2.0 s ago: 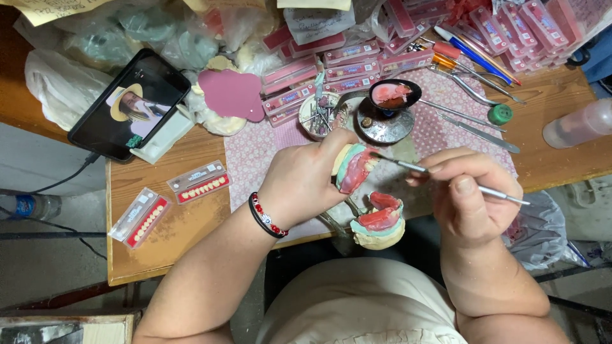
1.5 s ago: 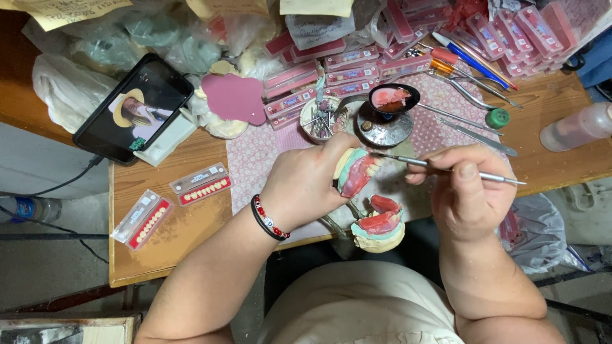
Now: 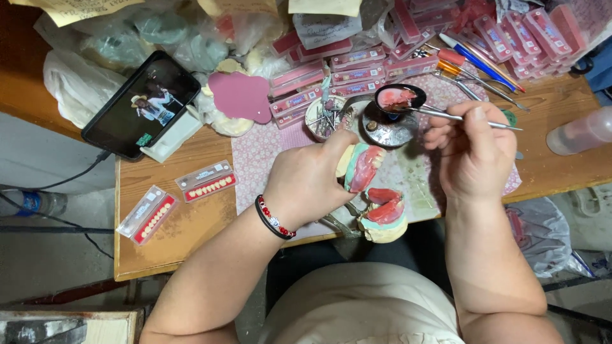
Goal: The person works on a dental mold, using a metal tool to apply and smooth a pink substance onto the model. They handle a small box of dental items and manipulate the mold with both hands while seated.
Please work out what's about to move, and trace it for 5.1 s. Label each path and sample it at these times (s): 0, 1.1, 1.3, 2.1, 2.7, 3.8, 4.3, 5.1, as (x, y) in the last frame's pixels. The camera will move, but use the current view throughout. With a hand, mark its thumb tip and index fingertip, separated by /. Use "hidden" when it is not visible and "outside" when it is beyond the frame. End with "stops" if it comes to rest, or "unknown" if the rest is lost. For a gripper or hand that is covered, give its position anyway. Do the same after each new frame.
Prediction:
metal wax spatula: (461, 118) (462, 115) (458, 114) (439, 171) (437, 175) (442, 180) (440, 190) (473, 132)
left hand: (348, 185)/(352, 144) (355, 182)/(351, 141) (354, 182)/(352, 142) (361, 180)/(354, 145) (362, 181)/(355, 146) (360, 178)/(355, 144) (361, 180)/(355, 142) (347, 183)/(354, 141)
right hand: (473, 108)/(453, 111) (473, 104)/(454, 108) (467, 103)/(448, 107) (450, 170)/(428, 166) (443, 174)/(425, 169) (450, 186)/(430, 173) (446, 194)/(426, 185) (487, 123)/(463, 124)

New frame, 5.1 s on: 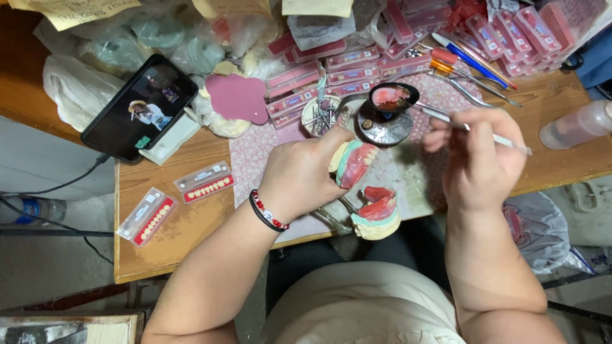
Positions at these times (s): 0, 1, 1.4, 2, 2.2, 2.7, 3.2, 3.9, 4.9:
metal wax spatula: (466, 127) (434, 161) (423, 169) (423, 177) (419, 184) (437, 169) (468, 136) (453, 119) (429, 174)
right hand: (478, 118)/(456, 120) (450, 156)/(429, 157) (435, 168)/(413, 164) (424, 182)/(405, 170) (418, 192)/(401, 177) (447, 173)/(426, 161) (475, 125)/(454, 125) (464, 112)/(448, 113) (436, 176)/(424, 167)

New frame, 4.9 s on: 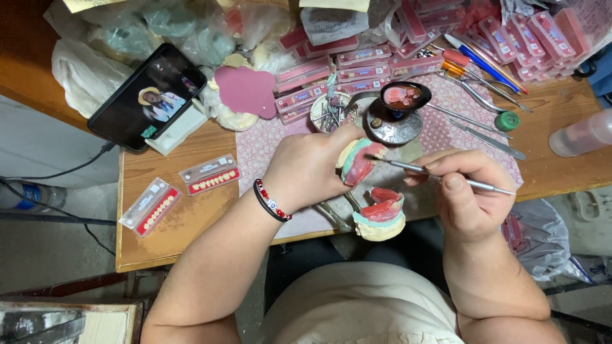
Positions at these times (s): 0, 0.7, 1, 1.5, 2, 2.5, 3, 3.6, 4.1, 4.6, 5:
metal wax spatula: (440, 175) (459, 171) (462, 116) (463, 125) (441, 162) (429, 175) (439, 169) (459, 161) (474, 124) (457, 168) (442, 189)
left hand: (364, 175)/(361, 136) (360, 176)/(361, 137) (362, 176)/(362, 138) (360, 179)/(360, 138) (367, 175)/(361, 138) (371, 179)/(364, 135) (366, 176)/(363, 136) (361, 176)/(365, 137) (349, 174)/(365, 137) (361, 180)/(368, 142) (365, 180)/(373, 143)
right hand: (448, 177)/(435, 169) (457, 174)/(441, 161) (478, 107)/(461, 111) (482, 118)/(464, 121) (457, 161)/(441, 158) (443, 179)/(423, 171) (456, 173)/(431, 162) (471, 160)/(447, 151) (482, 119)/(474, 119) (479, 163)/(445, 159) (465, 197)/(429, 184)

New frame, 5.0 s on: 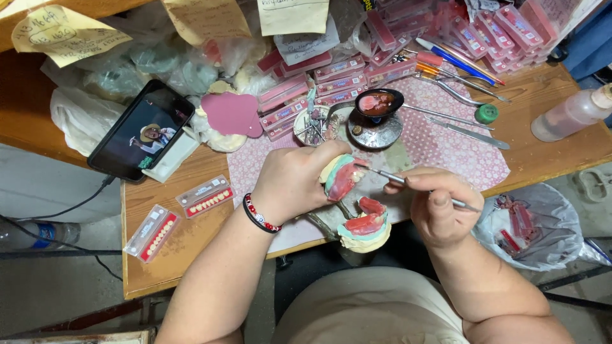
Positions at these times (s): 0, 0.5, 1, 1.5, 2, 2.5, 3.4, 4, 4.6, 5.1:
hinged dental mold with pink wax gums: (353, 200) (353, 201) (351, 201) (350, 200) (350, 201) (350, 200) (349, 203) (344, 209) (348, 210) (348, 205)
metal wax spatula: (418, 187) (426, 187) (447, 120) (450, 130) (435, 164) (407, 167) (390, 169) (382, 188) (385, 191) (381, 186)
left hand: (347, 186)/(349, 150) (348, 185)/(348, 149) (343, 178)/(345, 151) (340, 179)/(342, 150) (339, 181)/(342, 152) (339, 185)/(346, 147) (330, 187)/(343, 163) (342, 175)/(365, 161) (349, 182)/(367, 164) (354, 185)/(365, 161)
right hand: (439, 193)/(407, 184) (445, 193)/(413, 183) (456, 117)/(447, 112) (456, 126)/(452, 123) (447, 168)/(432, 160) (402, 238)/(401, 175) (370, 242)/(391, 164) (355, 246)/(388, 195) (351, 248)/(386, 194) (354, 244)/(384, 190)

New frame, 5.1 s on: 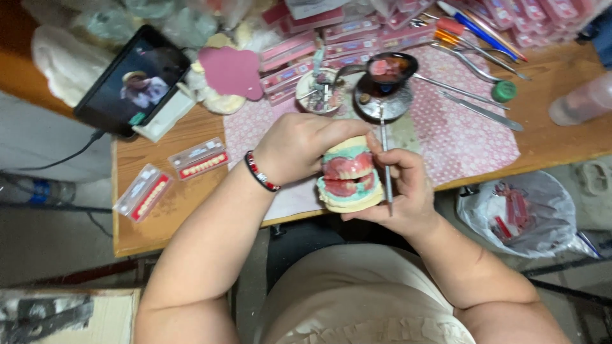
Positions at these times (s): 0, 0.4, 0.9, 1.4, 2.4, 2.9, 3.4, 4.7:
metal wax spatula: (385, 159) (426, 152) (441, 105) (436, 110) (411, 182) (411, 188) (410, 186) (465, 103)
left hand: (357, 155)/(372, 128) (352, 153)/(365, 127) (346, 152)/(355, 123) (340, 144)/(347, 140) (345, 153)/(347, 136) (344, 152)/(348, 134) (345, 153)/(348, 134) (339, 146)/(348, 138)
right hand: (352, 217)/(388, 163) (411, 167)/(420, 151) (430, 98)/(425, 91) (434, 105)/(428, 102) (419, 190)/(400, 178) (406, 195)/(391, 181) (413, 196)/(397, 182) (462, 99)/(454, 92)

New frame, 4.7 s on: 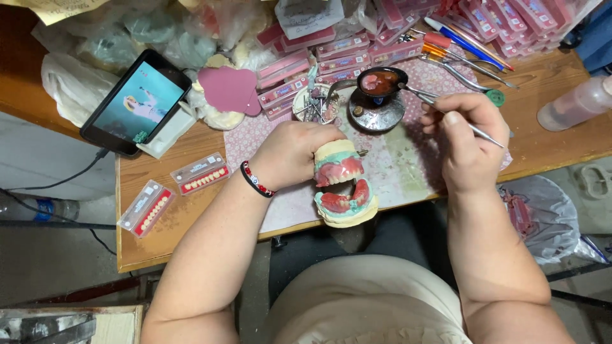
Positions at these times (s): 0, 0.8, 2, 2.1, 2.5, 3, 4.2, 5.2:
hinged dental mold with pink wax gums: (342, 183) (345, 187) (342, 183) (337, 182) (311, 178) stops
metal wax spatula: (451, 116) (396, 169) (392, 171) (390, 178) (455, 123) (432, 99) (440, 122) hidden
round metal alcohol burner: (376, 111) (376, 111) (376, 111) (376, 111) (376, 111) (385, 112) (383, 130) (384, 130)
left hand: (334, 160)/(342, 152) (345, 157)/(347, 151) (338, 151)/(341, 146) (329, 153)/(333, 145) (305, 160)/(301, 142) (307, 153)/(301, 134) (313, 158)/(304, 143) (430, 214)/(415, 167)
right hand: (449, 112)/(441, 106) (357, 214)/(392, 190) (351, 202)/(385, 193) (356, 198)/(387, 193) (390, 142)/(443, 123) (383, 141)/(426, 104) (397, 156)/(431, 128) (415, 149)/(414, 119)

